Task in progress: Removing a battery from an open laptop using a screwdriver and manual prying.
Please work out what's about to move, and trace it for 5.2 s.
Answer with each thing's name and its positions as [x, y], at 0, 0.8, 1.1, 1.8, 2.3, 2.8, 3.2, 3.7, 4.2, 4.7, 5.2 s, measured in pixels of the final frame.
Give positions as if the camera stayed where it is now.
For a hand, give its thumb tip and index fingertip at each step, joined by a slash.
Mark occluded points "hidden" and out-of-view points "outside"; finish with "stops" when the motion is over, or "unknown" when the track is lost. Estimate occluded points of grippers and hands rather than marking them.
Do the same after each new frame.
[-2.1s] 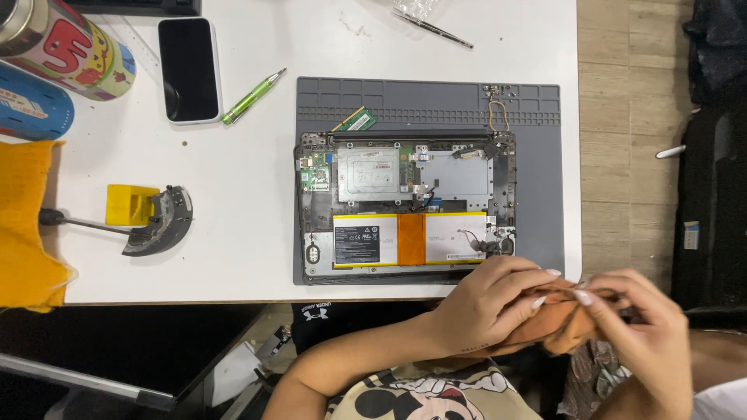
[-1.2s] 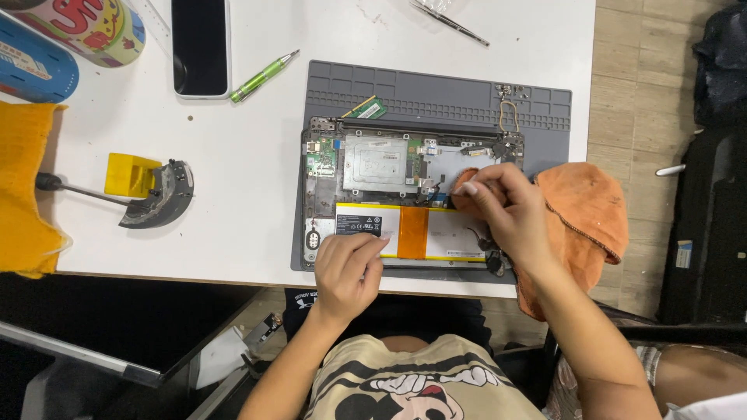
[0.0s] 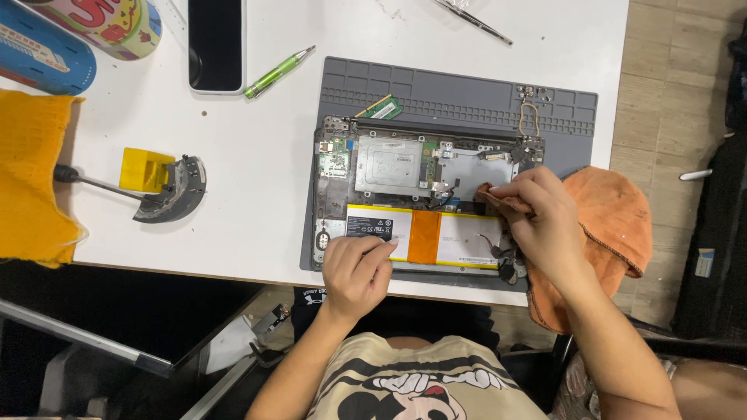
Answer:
orange cleaning cloth: [601, 236] [618, 239] [611, 238] [613, 249] [618, 248] [613, 245] [609, 247] [634, 222] [562, 165] [546, 168] [529, 165]
right hand: [497, 194]/[494, 192] [519, 186]/[521, 188] [497, 182]/[500, 184] [537, 168]/[546, 173] [550, 139]/[556, 145] [555, 132]/[560, 144] [555, 153]/[555, 155] [730, 52]/[739, 68] [399, 129]/[403, 117] [394, 144]/[407, 148] [370, 156]/[370, 153]

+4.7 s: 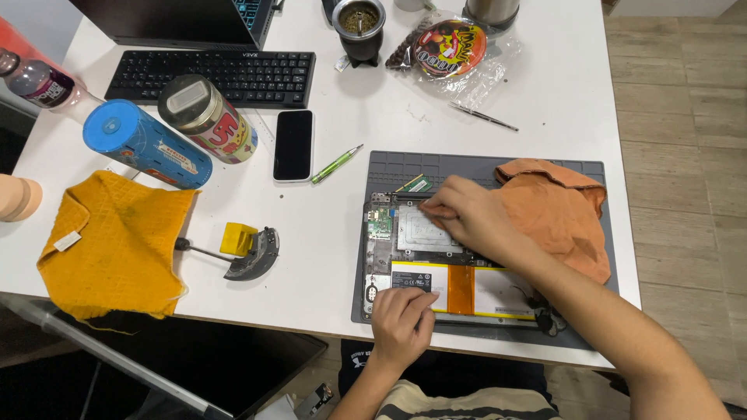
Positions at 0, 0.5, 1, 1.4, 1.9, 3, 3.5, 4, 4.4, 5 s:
orange cleaning cloth: [554, 219] [540, 219] [541, 217] [540, 214] [539, 211] [539, 214] [541, 215] [531, 216] [540, 214] [545, 208]
right hand: [427, 209]/[437, 211] [408, 219]/[408, 217] [422, 221]/[413, 208] [413, 226]/[415, 224] [418, 234]/[415, 238] [428, 243]/[403, 241] [420, 235]/[409, 240] [409, 238]/[400, 236] [439, 237]/[414, 250] [451, 243]/[441, 251]

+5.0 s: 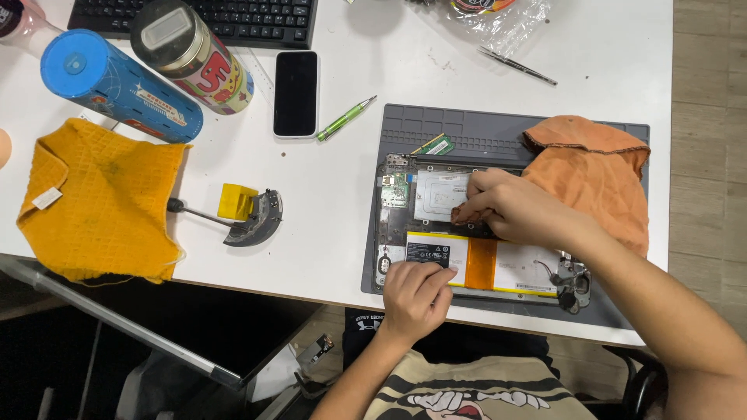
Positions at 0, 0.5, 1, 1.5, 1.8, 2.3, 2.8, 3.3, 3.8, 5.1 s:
right hand: [473, 213]/[461, 222] [464, 216]/[458, 221] [468, 199]/[454, 205] [456, 185]/[443, 187] [479, 183]/[464, 182] [484, 220]/[471, 208] [477, 207]/[467, 207] [467, 209]/[452, 209] [459, 215]/[443, 219] [495, 229]/[485, 225]

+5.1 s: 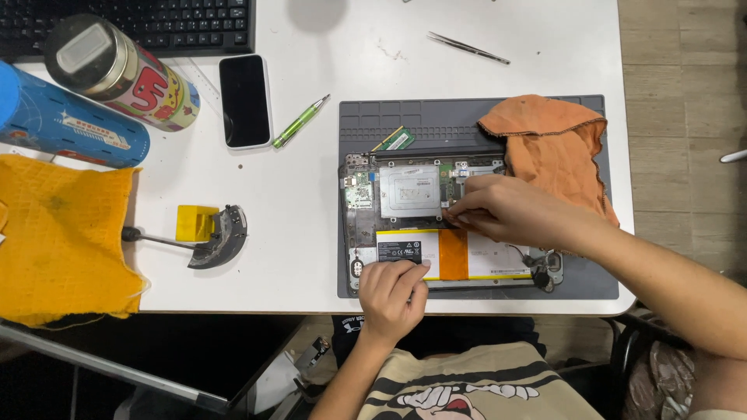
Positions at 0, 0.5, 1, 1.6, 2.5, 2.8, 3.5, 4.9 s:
right hand: [460, 220]/[451, 217] [449, 224]/[442, 216] [458, 199]/[444, 191] [457, 210]/[448, 203] [468, 183]/[456, 177] [471, 187]/[453, 178] [484, 200]/[462, 193] [484, 200]/[467, 192]

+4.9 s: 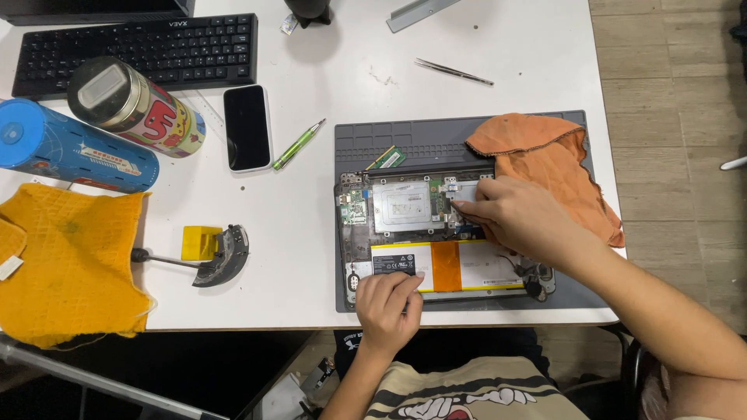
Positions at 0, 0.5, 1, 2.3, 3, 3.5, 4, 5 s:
orange cleaning cloth: [544, 169] [548, 174] [549, 170] [557, 179] [558, 174] [558, 175] [557, 178] [561, 165]
left hand: [407, 283]/[421, 278] [407, 283]/[422, 277] [408, 282]/[423, 276] [409, 280]/[424, 274] [413, 280]/[428, 271] [467, 228]/[466, 221] [462, 244]/[461, 237] [461, 249]/[458, 242]
right hand: [472, 213]/[456, 206] [469, 220]/[451, 211] [489, 198]/[476, 190] [481, 241]/[454, 232] [495, 235]/[470, 223] [549, 242]/[541, 233] [466, 228]/[469, 222] [513, 200]/[523, 200]

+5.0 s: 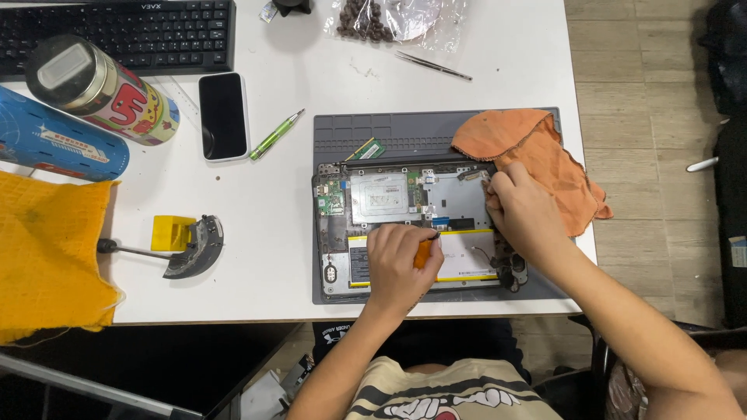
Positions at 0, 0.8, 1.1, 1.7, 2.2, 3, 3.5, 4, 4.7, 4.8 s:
orange cleaning cloth: [535, 161] [535, 151] [550, 148] [545, 142] [569, 132] [550, 149] [551, 143] stops
left hand: [438, 242]/[434, 235] [439, 242]/[435, 236] [439, 242]/[436, 236] [438, 242]/[436, 236] [440, 243]/[437, 236] [448, 248]/[447, 239] [421, 247]/[421, 229] [318, 232]/[311, 246] [326, 218]/[318, 255] [324, 235]/[309, 268]
right hand: [489, 194]/[499, 195] [534, 184]/[541, 176] [544, 154]/[564, 118] [539, 144]/[544, 137] [505, 164]/[519, 132] [528, 143]/[545, 120] [553, 119]/[558, 96] [536, 208]/[563, 215] [501, 212]/[519, 247] [503, 229]/[514, 260]

